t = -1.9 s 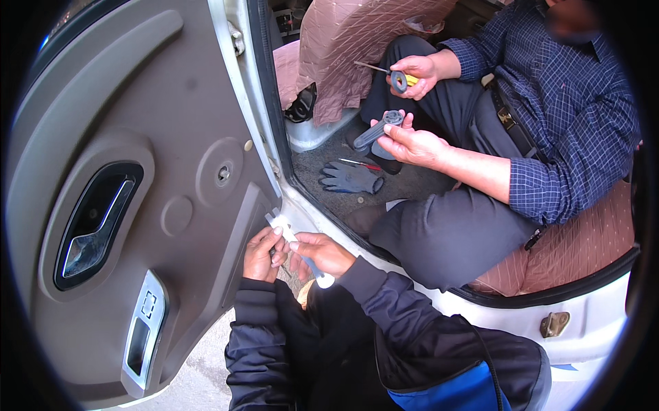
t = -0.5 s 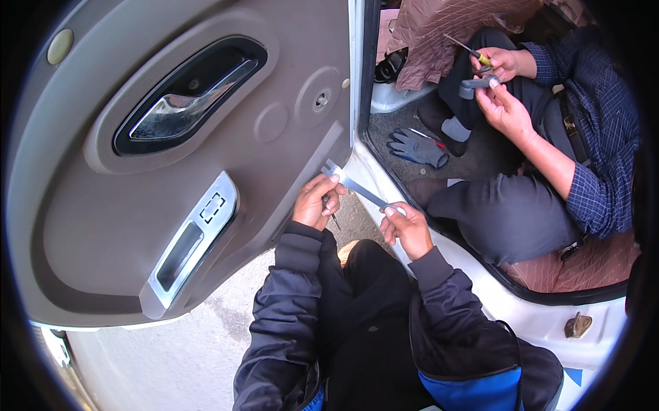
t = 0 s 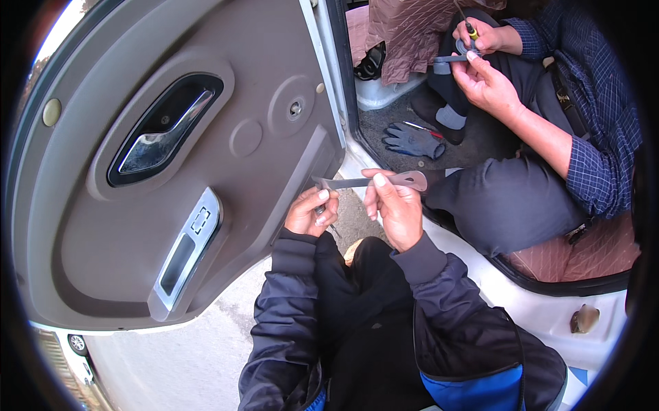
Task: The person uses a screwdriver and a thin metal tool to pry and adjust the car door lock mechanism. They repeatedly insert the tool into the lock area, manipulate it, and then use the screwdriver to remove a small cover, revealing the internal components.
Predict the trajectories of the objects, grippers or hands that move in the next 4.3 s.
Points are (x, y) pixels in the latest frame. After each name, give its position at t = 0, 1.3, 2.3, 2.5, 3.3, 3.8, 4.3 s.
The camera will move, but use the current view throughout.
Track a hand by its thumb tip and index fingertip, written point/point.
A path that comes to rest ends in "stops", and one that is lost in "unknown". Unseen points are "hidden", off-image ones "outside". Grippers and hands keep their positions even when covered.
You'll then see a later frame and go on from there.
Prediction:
flat metal forked pry tool: (366, 183) (335, 219) (343, 265) (360, 269) (368, 241) (360, 248) (357, 243)
small black-handled screwdriver: (326, 218) (309, 227) (330, 294) (346, 308) (227, 342) (182, 354) (174, 357)
left hand: (322, 191)/(335, 195) (298, 192)/(306, 199) (305, 262)/(325, 263) (329, 272)/(344, 285) (206, 327)/(207, 315) (162, 339)/(143, 325) (154, 342)/(132, 328)
right hand: (382, 177)/(365, 176) (354, 237)/(344, 247) (375, 280)/(360, 254) (355, 271)/(340, 264) (367, 242)/(364, 263) (356, 248)/(358, 264) (353, 248)/(356, 261)

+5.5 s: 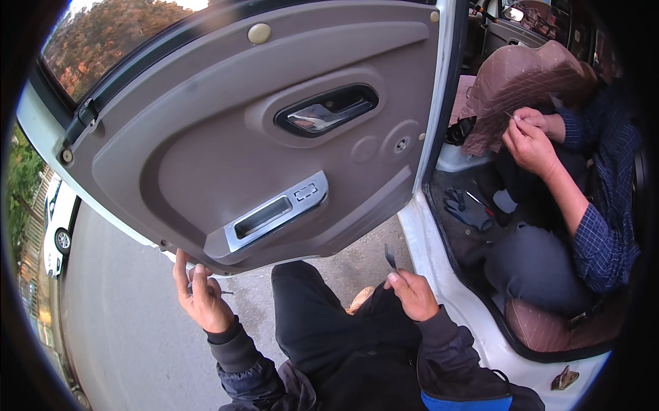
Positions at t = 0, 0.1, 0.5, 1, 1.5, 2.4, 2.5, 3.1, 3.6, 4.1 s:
flat metal forked pry tool: (395, 271) (397, 270) (400, 227) (328, 150) (324, 151) (384, 88) (406, 41) outside (475, 15) (478, 49)
small black-handled screwdriver: (207, 291) (207, 290) (216, 292) (220, 294) stops
left hand: (197, 267)/(179, 247) (199, 268)/(180, 247) (207, 271)/(186, 250) (210, 272)/(189, 252) (210, 272)/(190, 253) (211, 272)/(193, 251) (211, 272)/(192, 250) (212, 273)/(196, 252) stops
right hand: (393, 276)/(392, 287) (392, 273)/(392, 282) (388, 236)/(388, 220) (336, 162)/(341, 110) (339, 159)/(343, 106) (376, 109)/(379, 61) (384, 69)/(388, 23) (412, 7)/outside (452, 12)/outside (454, 36)/(450, 19)

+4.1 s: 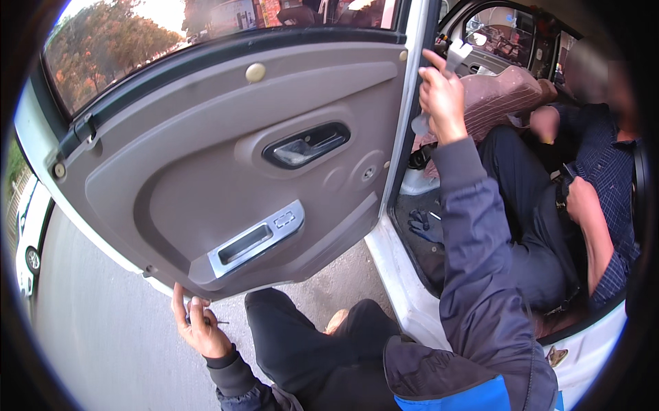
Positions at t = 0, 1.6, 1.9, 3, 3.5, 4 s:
flat metal forked pry tool: (441, 82) (318, 328) (351, 313) (334, 303) (325, 300) (245, 334)
small black-handled screwdriver: (204, 322) (291, 328) (321, 332) hidden (354, 303) (350, 308)
left hand: (192, 301)/(175, 283) (307, 320)/(309, 314) (336, 327)/(343, 322) (340, 310)/(344, 313) (330, 308)/(339, 309) (257, 324)/(270, 324)
right hand: (419, 71)/(416, 56) (318, 332)/(321, 338) (357, 284)/(328, 297) (342, 322)/(333, 321) (352, 310)/(350, 313) (346, 310)/(343, 315)

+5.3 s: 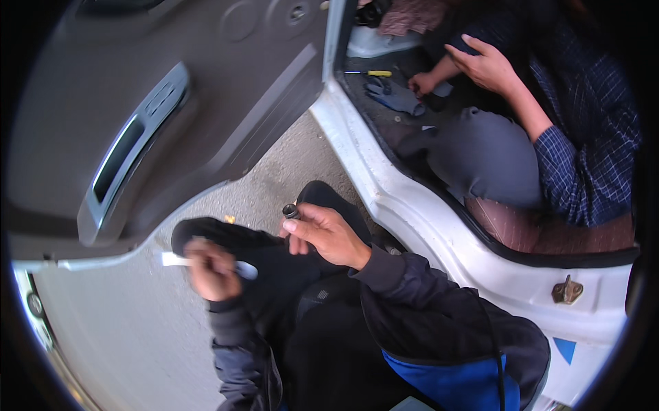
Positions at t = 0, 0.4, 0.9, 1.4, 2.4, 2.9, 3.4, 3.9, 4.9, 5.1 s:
flat metal forked pry tool: (209, 264) (294, 221) (285, 225) (292, 240) (308, 221) (295, 221) (248, 213) (241, 212) (223, 197) (222, 198)
small black-handled screwdriver: (292, 215) (319, 192) (368, 139) (302, 220) (272, 249) (166, 241) (183, 199) (196, 192) (197, 202) (197, 201)
left hand: (200, 247)/(207, 253) (300, 203)/(316, 205) (296, 210)/(310, 208) (304, 228)/(309, 220) (289, 244)/(290, 242) (151, 234)/(159, 222) (160, 195)/(167, 190) (160, 187)/(167, 183) (171, 192)/(176, 187) (172, 192)/(176, 187)
right hand: (288, 227)/(287, 231) (319, 194)/(321, 198) (363, 134)/(357, 139) (295, 213)/(291, 212) (305, 180)/(293, 187) (289, 222)/(285, 226) (242, 206)/(241, 218) (234, 195)/(236, 212) (229, 184)/(222, 206) (227, 183)/(220, 206)

